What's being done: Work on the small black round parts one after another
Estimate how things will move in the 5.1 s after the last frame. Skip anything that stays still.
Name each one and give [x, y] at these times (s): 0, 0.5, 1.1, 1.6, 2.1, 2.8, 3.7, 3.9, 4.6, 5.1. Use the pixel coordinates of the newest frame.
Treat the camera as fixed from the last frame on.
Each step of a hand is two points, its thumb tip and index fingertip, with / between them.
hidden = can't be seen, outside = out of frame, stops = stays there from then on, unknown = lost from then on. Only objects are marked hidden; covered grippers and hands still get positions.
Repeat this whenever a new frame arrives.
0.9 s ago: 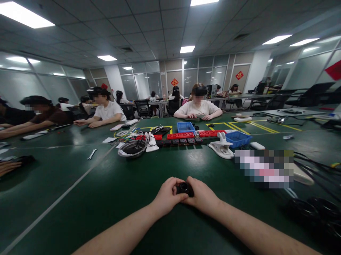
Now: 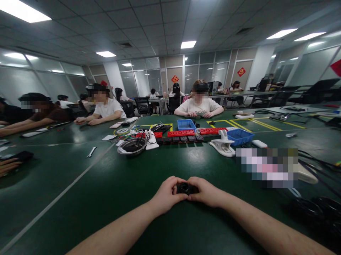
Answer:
black round screw cap: [193, 190] [191, 189] [194, 190] [191, 188] [193, 191] [194, 190] [192, 191] [193, 183] [195, 174] [195, 180]
left hand: [188, 198]/[187, 185] [186, 195]/[185, 184] [186, 196]/[187, 183] [188, 195]/[184, 184] [186, 197]/[186, 185] [187, 197]/[187, 185] [186, 197]/[186, 185] [188, 199]/[186, 181] [188, 202]/[186, 187] [185, 195]/[179, 183]
right hand: [189, 199]/[188, 193] [183, 201]/[186, 189] [189, 199]/[186, 193] [185, 198]/[190, 190] [187, 204]/[185, 190] [188, 200]/[187, 193] [185, 202]/[188, 189] [185, 191]/[185, 179] [193, 179]/[191, 170] [192, 187]/[190, 169]

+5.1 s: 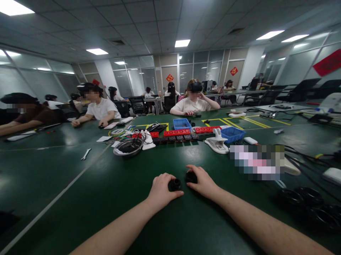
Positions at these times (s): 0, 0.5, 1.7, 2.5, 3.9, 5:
black plastic fitting body: [175, 185] [179, 199] outside outside hidden hidden
black round screw cap: [191, 177] [189, 178] [189, 178] [189, 181] outside hidden
left hand: [182, 192]/[176, 181] [188, 208]/[179, 195] [191, 218]/[187, 196] [187, 213]/[186, 196] [189, 208]/[188, 196] [188, 206]/[188, 194]
right hand: [189, 184]/[186, 167] [188, 207]/[190, 192] outside [188, 187]/[188, 177] outside [292, 203]/[289, 187]

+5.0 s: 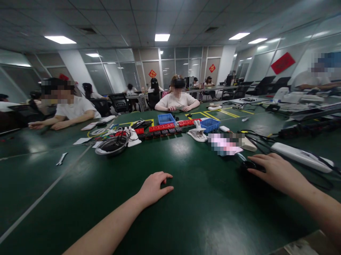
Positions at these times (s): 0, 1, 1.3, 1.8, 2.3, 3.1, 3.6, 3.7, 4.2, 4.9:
black round fitting with cap: [249, 166] [221, 172] [180, 170] [166, 170] [165, 170] [168, 174] stops
left hand: [173, 187]/[173, 178] [173, 184]/[173, 177] [165, 172]/[165, 165] [165, 173]/[164, 164] [168, 177]/[167, 164] [171, 182]/[167, 171] [169, 182]/[171, 167] [169, 181]/[171, 168] [171, 181]/[167, 170] [171, 184]/[171, 170]
right hand: [248, 169]/[247, 159] [218, 176]/[216, 168] [179, 177]/[176, 167] [169, 180]/[166, 157] [170, 179]/[166, 171] [168, 187]/[167, 172] [174, 185]/[167, 174] [174, 184]/[169, 176] [167, 185]/[170, 174] [174, 186]/[171, 177]

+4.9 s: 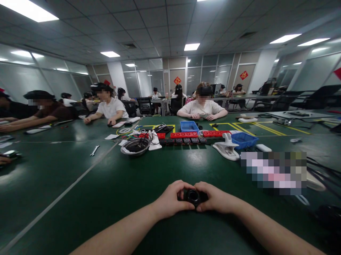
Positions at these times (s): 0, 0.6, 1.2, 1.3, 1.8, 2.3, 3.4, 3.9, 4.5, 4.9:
right hand: [198, 212]/[193, 198] [195, 213]/[189, 195] [198, 210]/[192, 199] [196, 210]/[194, 198] [194, 212]/[189, 192] [199, 209]/[192, 199] [200, 211]/[193, 200] [195, 210]/[194, 196] [198, 212]/[192, 198] [198, 209]/[193, 200]

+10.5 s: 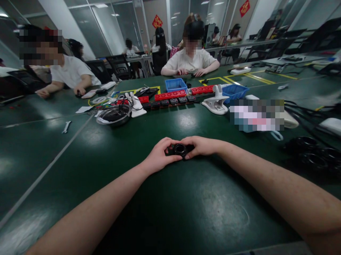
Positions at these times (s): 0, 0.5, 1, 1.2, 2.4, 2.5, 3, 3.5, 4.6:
left hand: [181, 157]/[182, 144] [180, 153]/[174, 143] [178, 154]/[177, 141] [178, 154]/[177, 141] [178, 154]/[177, 142] [178, 154]/[177, 141] [180, 153]/[174, 143] [178, 154]/[177, 142] [179, 155]/[174, 144]
right hand: [186, 159]/[178, 152] [175, 156]/[180, 146] [183, 156]/[178, 150] [183, 156]/[179, 150] [182, 156]/[179, 151] [182, 156]/[179, 151] [177, 158]/[181, 149] [182, 158]/[176, 148] [175, 158]/[180, 147]

